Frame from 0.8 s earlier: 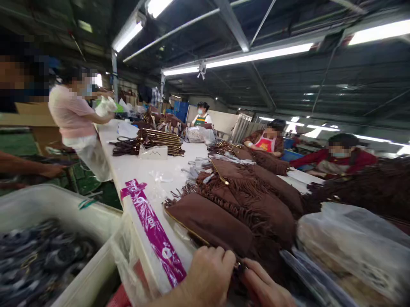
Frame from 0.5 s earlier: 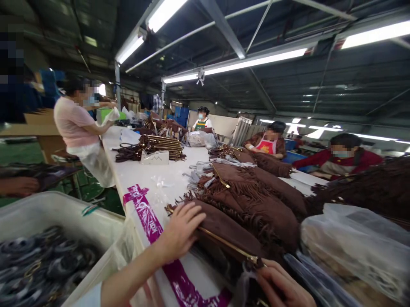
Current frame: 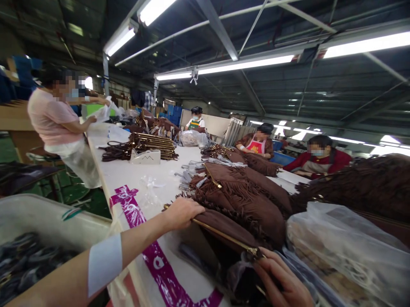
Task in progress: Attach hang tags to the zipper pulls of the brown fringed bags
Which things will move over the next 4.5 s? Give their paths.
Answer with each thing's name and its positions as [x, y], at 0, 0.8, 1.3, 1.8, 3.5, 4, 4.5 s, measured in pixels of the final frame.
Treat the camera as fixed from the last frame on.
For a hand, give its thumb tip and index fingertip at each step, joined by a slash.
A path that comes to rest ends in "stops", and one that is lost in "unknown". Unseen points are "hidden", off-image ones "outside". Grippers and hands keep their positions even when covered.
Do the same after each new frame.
brown fringed zipper bag: [221, 237] [207, 232] [211, 221] stops
tan hang tag with string: hidden hidden hidden hidden [381, 237] outside outside
left hand: [193, 218]/[204, 215] [189, 245]/[213, 237] [202, 215]/[209, 217] [201, 241]/[216, 243] unknown
right hand: [255, 269]/[250, 268] [280, 274]/[276, 291] unknown

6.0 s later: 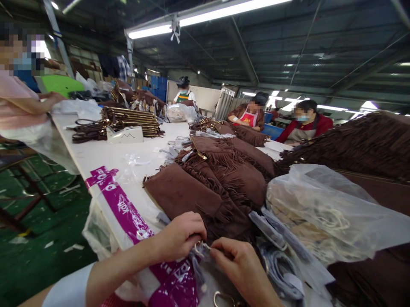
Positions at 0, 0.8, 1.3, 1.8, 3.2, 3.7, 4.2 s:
brown fringed zipper bag: [184, 197] [181, 195] [178, 194] [175, 195] [178, 193] [182, 201] [184, 199]
left hand: [201, 237]/[204, 245] [197, 234]/[198, 242] [195, 235]/[197, 243] [196, 235]/[198, 244] [206, 236]/[198, 237] stops
right hand: [212, 250]/[208, 259] [204, 241]/[201, 250] [204, 242]/[203, 257] [201, 243]/[200, 256] unknown

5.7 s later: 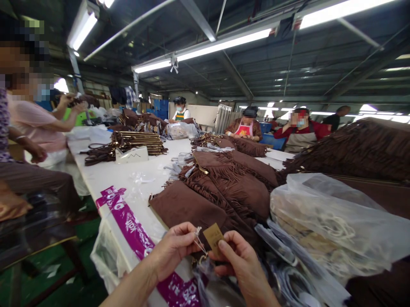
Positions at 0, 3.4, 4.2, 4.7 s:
brown fringed zipper bag: [190, 213] [209, 221] [221, 222] [224, 226]
tied clear plastic bundle: [141, 181] [141, 164] [192, 207] [215, 272]
left hand: [197, 235]/[195, 238] [125, 182]/[137, 173] [170, 240]/[178, 247] [188, 263]/[178, 269]
right hand: [217, 240]/[222, 248] [238, 247]/[235, 249] [264, 252]/[260, 250] [280, 231]/[277, 230]

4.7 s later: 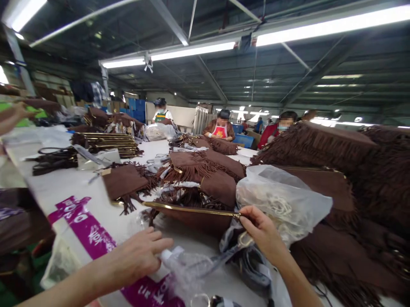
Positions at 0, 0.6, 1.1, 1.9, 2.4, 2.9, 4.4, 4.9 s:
brown fringed zipper bag: [195, 222] [180, 226] [216, 224] [196, 240] [198, 239] [198, 236] [197, 239] [197, 240]
tied clear plastic bundle: [184, 267] [167, 277] [167, 277] [167, 277] [167, 277] [167, 277] [167, 277] outside
left hand: [159, 265]/[149, 273] [232, 246]/[225, 237] [185, 200]/[189, 200] [175, 262]/[177, 252] [183, 234]/[192, 226] [186, 235]/[192, 227] [184, 222]/[190, 223] [185, 222]/[189, 224]
right hand: [240, 218]/[238, 218] [235, 225]/[232, 226] [246, 224]/[241, 224] [233, 273]/[221, 266] [219, 228]/[221, 238] [221, 223]/[221, 231] unknown

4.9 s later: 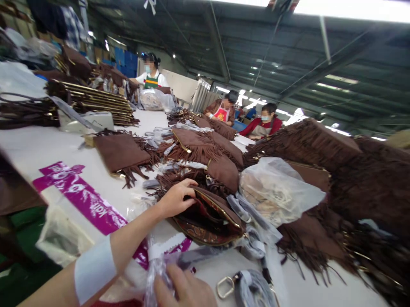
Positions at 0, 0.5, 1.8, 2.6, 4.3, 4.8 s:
brown fringed zipper bag: [206, 217] [198, 215] [193, 211] stops
tied clear plastic bundle: [240, 278] [281, 301] outside outside [331, 300] outside
left hand: [194, 200]/[199, 202] [193, 205]/[198, 213] outside [322, 303]/[315, 304] [309, 286]/[312, 285] [229, 294]/[232, 287]

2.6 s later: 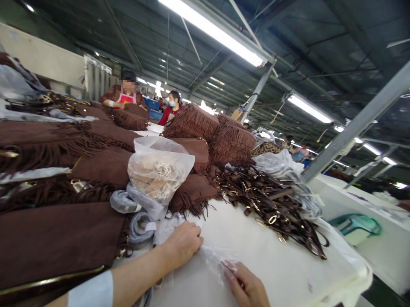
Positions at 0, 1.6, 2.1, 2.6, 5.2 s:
tied clear plastic bundle: [208, 253] [170, 257] [150, 273] stops
coiled wrapped strap with clasps: [141, 292] [141, 292] [140, 300] outside outside
left hand: [198, 246]/[195, 250] [173, 248]/[179, 244] outside outside outside

